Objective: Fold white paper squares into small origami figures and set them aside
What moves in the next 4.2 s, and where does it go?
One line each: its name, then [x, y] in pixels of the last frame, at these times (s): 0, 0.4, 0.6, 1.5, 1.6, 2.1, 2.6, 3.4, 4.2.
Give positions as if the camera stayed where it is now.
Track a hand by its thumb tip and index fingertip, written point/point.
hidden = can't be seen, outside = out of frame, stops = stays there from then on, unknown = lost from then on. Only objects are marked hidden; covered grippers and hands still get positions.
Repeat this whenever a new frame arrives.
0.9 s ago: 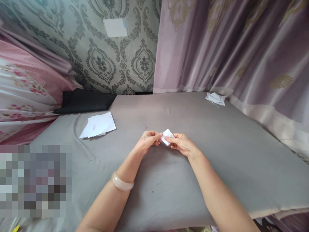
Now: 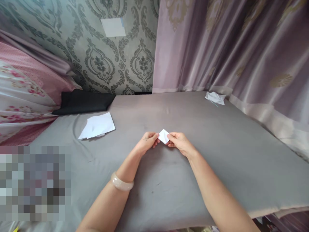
left hand: [161, 133]/[159, 141] [158, 135]/[157, 139] [156, 136]/[158, 133] [157, 138]/[159, 140] [156, 138]/[158, 140] [156, 136]/[158, 139] [157, 136]/[156, 138] [156, 136]/[157, 134] [157, 136]/[155, 131]

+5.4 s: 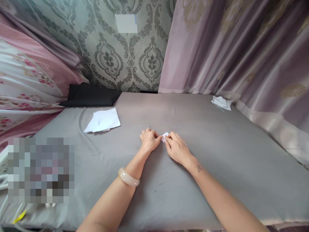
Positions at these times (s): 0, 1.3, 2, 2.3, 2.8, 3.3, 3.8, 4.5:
small folded white paper: [165, 137] [167, 143] [166, 128] [165, 130] [167, 132] [166, 136] [164, 135] [164, 135]
left hand: [161, 136]/[158, 139] [159, 132]/[158, 134] [168, 131]/[167, 129] [166, 131]/[166, 132] [164, 132]/[164, 132] [163, 138]/[162, 140] [160, 138]/[160, 140] [158, 136]/[158, 139]
right hand: [166, 141]/[163, 140] [168, 138]/[170, 136] [168, 131]/[169, 132] [169, 132]/[168, 127] [171, 132]/[168, 133] [172, 138]/[168, 140] [168, 138]/[168, 140] [168, 135]/[169, 138]

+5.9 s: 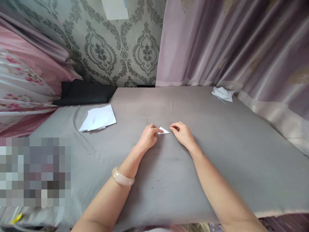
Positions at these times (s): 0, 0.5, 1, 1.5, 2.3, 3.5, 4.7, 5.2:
small folded white paper: [163, 131] [160, 130] [160, 131] [161, 130] [161, 130] [167, 124] [167, 135] [167, 141]
left hand: [155, 133]/[163, 133] [156, 132]/[158, 129] [156, 131]/[156, 130] [156, 132]/[157, 130] [161, 133]/[162, 128] [164, 126]/[164, 126] [166, 131]/[167, 136] [168, 140]/[165, 145]
right hand: [171, 128]/[169, 129] [162, 138]/[158, 133] [160, 138]/[157, 133] [161, 136]/[160, 135] [164, 132]/[162, 131] [168, 126]/[170, 125] [169, 135]/[167, 137] [171, 140]/[169, 144]

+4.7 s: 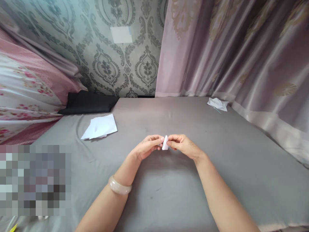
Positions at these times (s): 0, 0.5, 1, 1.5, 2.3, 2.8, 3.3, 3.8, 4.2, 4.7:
small folded white paper: [165, 143] [166, 148] [164, 138] [165, 135] [162, 139] [162, 141] [163, 139] [162, 138] [159, 141] [163, 139]
left hand: [164, 139]/[165, 143] [166, 148]/[164, 153] [165, 141]/[165, 139] [165, 137]/[164, 130] [163, 133]/[161, 135] [163, 135]/[161, 138] [163, 133]/[162, 138] [163, 135]/[161, 138] [162, 136]/[157, 141] [162, 140]/[164, 136]
right hand: [168, 143]/[165, 145] [169, 147]/[168, 151] [166, 139]/[165, 140] [166, 136]/[168, 131] [163, 136]/[160, 136] [161, 138]/[161, 142] [159, 139]/[161, 145] [158, 140]/[161, 146] [160, 143]/[156, 141] [164, 138]/[161, 136]

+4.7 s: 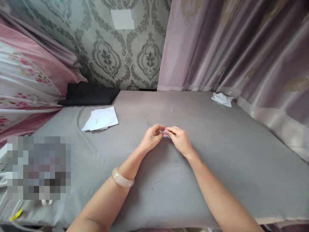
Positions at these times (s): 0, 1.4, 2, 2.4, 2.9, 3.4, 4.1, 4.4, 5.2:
left hand: [164, 134]/[166, 129] [165, 133]/[167, 132] [165, 134]/[167, 132] [164, 135]/[167, 132] [163, 134]/[167, 133] [159, 134]/[162, 134] [162, 136]/[163, 133] [159, 135]/[163, 132] [161, 136]/[162, 137]
right hand: [167, 131]/[163, 130] [169, 132]/[164, 131] [168, 132]/[164, 131] [168, 132]/[164, 131] [168, 133]/[165, 132] [170, 133]/[167, 133] [172, 135]/[166, 135] [172, 136]/[165, 135] [169, 137]/[165, 135]

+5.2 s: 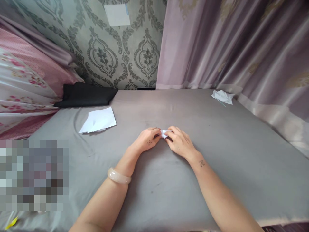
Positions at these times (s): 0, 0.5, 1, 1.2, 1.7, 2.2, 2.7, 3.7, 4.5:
small folded white paper: [164, 134] [163, 129] [162, 126] [162, 127] [163, 130] [164, 132] [164, 132] [162, 130] [160, 130]
left hand: [160, 136]/[161, 137] [163, 129]/[163, 124] [162, 125]/[162, 126] [162, 124]/[162, 126] [162, 125]/[160, 127] [161, 124]/[160, 129] [162, 126]/[160, 132] [163, 127]/[161, 132] [159, 122]/[159, 130]
right hand: [168, 138]/[165, 136] [166, 133]/[164, 133] [164, 132]/[162, 133] [163, 132]/[161, 133] [162, 133]/[166, 136] [162, 133]/[161, 135] [162, 134]/[161, 135] [160, 137]/[160, 139] [157, 137]/[160, 143]

